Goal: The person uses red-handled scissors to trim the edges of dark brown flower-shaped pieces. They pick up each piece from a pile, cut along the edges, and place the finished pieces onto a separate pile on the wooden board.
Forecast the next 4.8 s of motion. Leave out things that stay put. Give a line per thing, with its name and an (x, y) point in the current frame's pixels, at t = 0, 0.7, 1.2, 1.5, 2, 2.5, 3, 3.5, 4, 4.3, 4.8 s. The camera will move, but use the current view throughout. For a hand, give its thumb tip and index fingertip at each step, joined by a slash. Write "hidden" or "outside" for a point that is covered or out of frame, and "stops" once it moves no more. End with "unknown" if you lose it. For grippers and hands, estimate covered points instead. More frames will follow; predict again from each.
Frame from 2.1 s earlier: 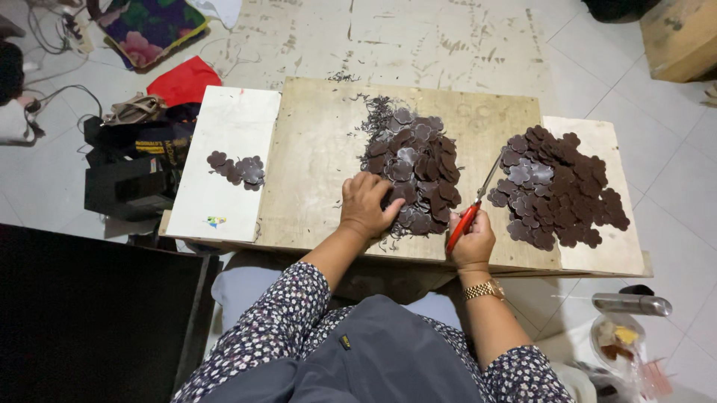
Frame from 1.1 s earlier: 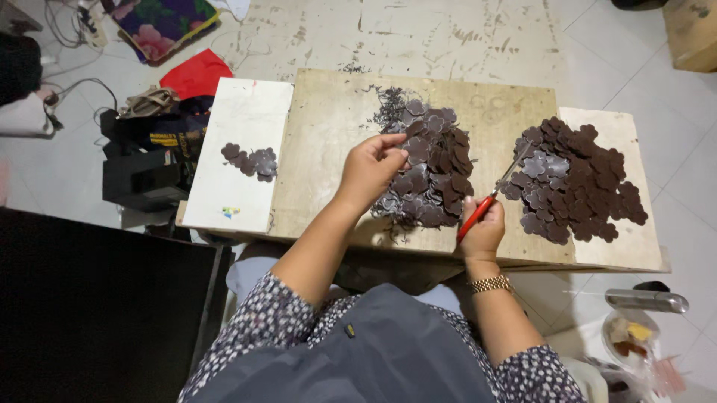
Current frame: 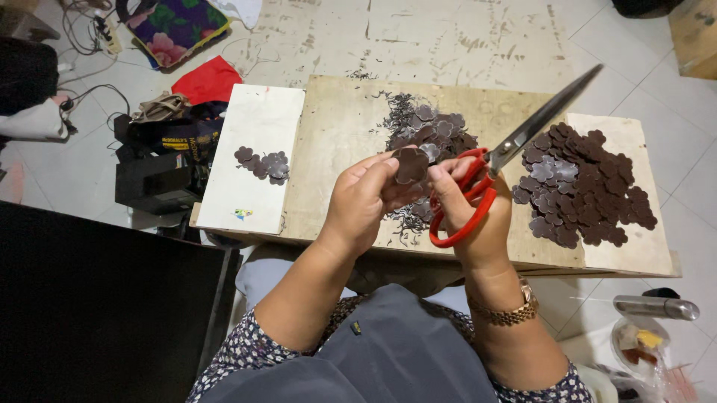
red-handled scissors: (493, 162) (502, 162) (454, 176) (488, 171) (491, 168) (490, 168) (484, 173) (465, 182) (483, 174) (463, 183) (448, 197)
dark brown flower-shaped piece: (410, 166) (414, 171) (411, 171) (405, 177) (416, 178) (408, 174) (414, 173) (396, 182) (402, 185) (414, 190) (406, 184)
left hand: (391, 162)/(416, 155) (398, 165)/(397, 175) (412, 172)/(424, 150) (383, 166)/(418, 152) (379, 165)/(406, 154) (395, 176)/(393, 155) (409, 177)/(411, 161) (375, 155)/(423, 154) (384, 165)/(428, 160) (394, 173)/(427, 164) (393, 180)/(420, 160)
right hand: (438, 175)/(454, 179) (449, 171)/(455, 177) (419, 190)/(432, 190) (437, 182)/(451, 186) (437, 184)/(451, 184) (439, 182)/(446, 189) (427, 191)/(445, 191) (422, 195)/(431, 198) (432, 190)/(447, 194) (423, 191)/(441, 190) (414, 200)/(429, 199)

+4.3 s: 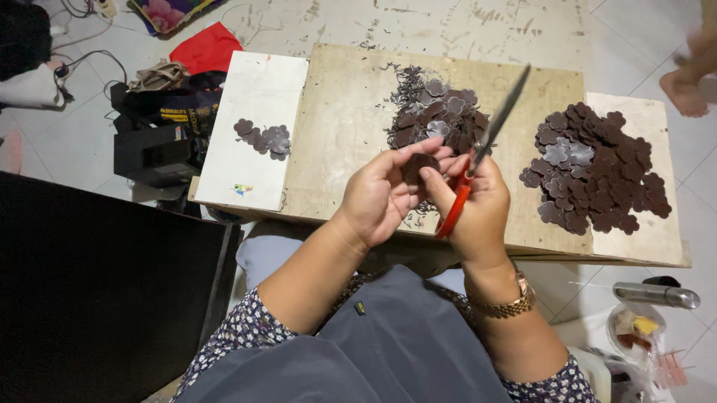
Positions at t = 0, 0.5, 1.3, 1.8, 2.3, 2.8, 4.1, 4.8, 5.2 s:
red-handled scissors: (474, 163) (457, 177) (450, 175) (427, 185) (424, 187) (425, 191) (419, 196) stops
dark brown flower-shaped piece: (421, 169) (413, 163) (409, 137) (399, 134) (409, 136) (408, 139) (401, 143) stops
left hand: (401, 151)/(436, 142) (400, 158)/(428, 138) (405, 148)/(412, 139) (399, 144)/(394, 139) (409, 148)/(401, 134) (411, 150)/(403, 136) (403, 153)/(396, 135) (401, 158)/(393, 135) (400, 160)/(390, 137)
right hand: (431, 171)/(449, 170) (420, 180)/(437, 179) (415, 195)/(426, 185) (426, 215)/(408, 208) (427, 215)/(404, 215) (428, 216)/(406, 221) (423, 209)/(409, 231) (428, 212)/(408, 229) (422, 215)/(405, 230)

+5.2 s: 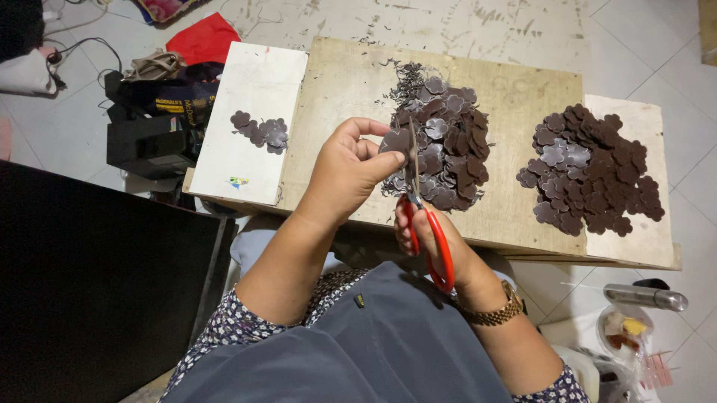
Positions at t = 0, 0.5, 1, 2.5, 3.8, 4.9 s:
dark brown flower-shaped piece: (397, 144) (398, 147) (400, 147) (402, 147) (401, 156) (411, 167)
left hand: (398, 156)/(389, 133) (400, 159)/(388, 134) (396, 156)/(390, 135) (401, 159)/(395, 153) (401, 158)/(400, 162) (413, 171)/(413, 179)

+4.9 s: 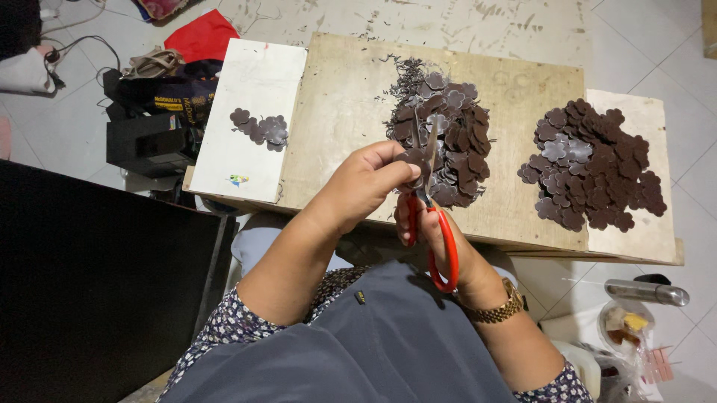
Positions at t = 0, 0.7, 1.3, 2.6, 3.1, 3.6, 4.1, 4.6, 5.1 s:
dark brown flower-shaped piece: (412, 163) (414, 162) (405, 162) (387, 157) stops
left hand: (414, 168)/(414, 175) (417, 168)/(423, 175) (403, 161)/(412, 167) (396, 159)/(398, 164) (398, 158)/(398, 164) (397, 155)/(399, 161) (397, 162)/(395, 168) (394, 156)/(396, 161) (393, 162)/(397, 166)
right hand: (432, 214)/(397, 220) (429, 203)/(405, 217) (423, 205)/(407, 225) (416, 210)/(399, 226) stops

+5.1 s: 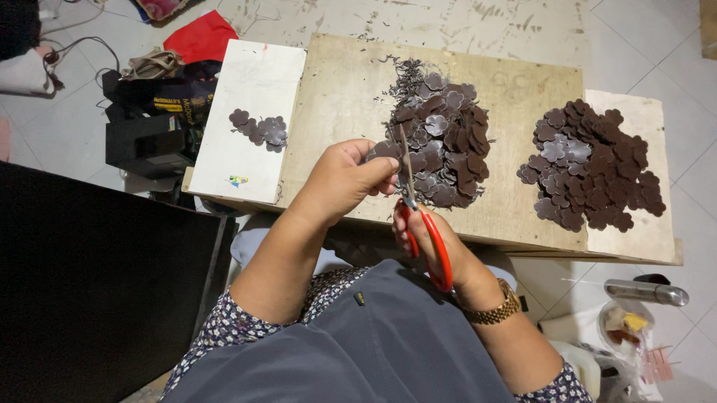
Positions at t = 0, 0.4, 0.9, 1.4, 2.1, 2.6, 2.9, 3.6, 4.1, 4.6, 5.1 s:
dark brown flower-shaped piece: (383, 154) (382, 151) (385, 154) (384, 150) (383, 153) (390, 160) (389, 159) (393, 158) (402, 165) (397, 165) (403, 166)
left hand: (392, 163)/(396, 166) (391, 158)/(394, 160) (392, 162)/(391, 168) (390, 158)/(392, 163) (392, 159)/(388, 168) (396, 166)/(397, 172) (397, 166)/(396, 174) (400, 164)/(400, 164) (404, 167)/(409, 171) (401, 169)/(407, 171) (405, 168)/(406, 178)
right hand: (414, 212)/(399, 230) (413, 211)/(403, 233) (413, 210)/(399, 232) (414, 207)/(404, 234) (414, 208)/(402, 235) (412, 217)/(391, 231) (416, 215)/(393, 231) (418, 211)/(394, 227) (424, 214)/(397, 228) (422, 216)/(401, 230) (429, 219)/(396, 233)

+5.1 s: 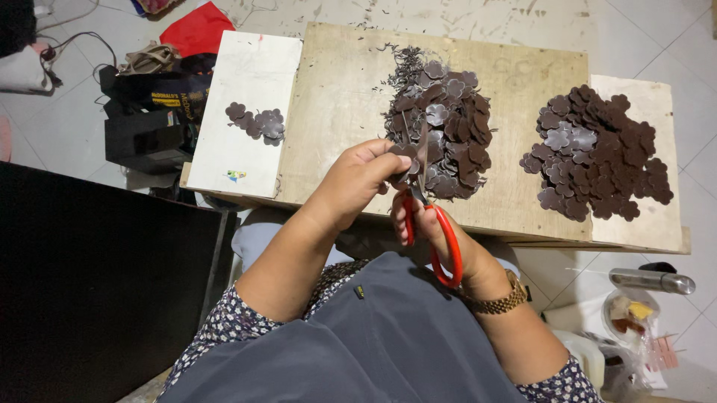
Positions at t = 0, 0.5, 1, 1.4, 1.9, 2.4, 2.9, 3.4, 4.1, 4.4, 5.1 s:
red-handled scissors: (419, 191) (420, 189) (422, 187) (427, 177) (411, 189) (411, 188) (410, 190) (414, 188) (412, 188) (408, 193) (407, 193)
dark brown flower-shaped piece: (403, 158) (408, 159) (407, 156) (396, 153) (386, 150) (387, 150) (385, 151) (388, 147) (387, 145) (382, 149) (380, 145)
left hand: (404, 159)/(406, 170) (407, 161)/(413, 170) (410, 157)/(417, 168) (397, 157)/(398, 149) (390, 150)/(390, 158) (391, 149)/(389, 157) (388, 150)/(387, 157) (395, 151)/(396, 154) (393, 148)/(402, 147) (389, 157)/(396, 159) (386, 153)/(393, 158)
right hand: (429, 211)/(397, 226) (428, 204)/(400, 217) (422, 197)/(406, 216) (428, 192)/(410, 210) (413, 207)/(396, 218) (415, 205)/(399, 220) (414, 204)/(400, 222) (417, 198)/(405, 221) (416, 199)/(404, 223) (411, 209)/(398, 225) (415, 207)/(400, 227)

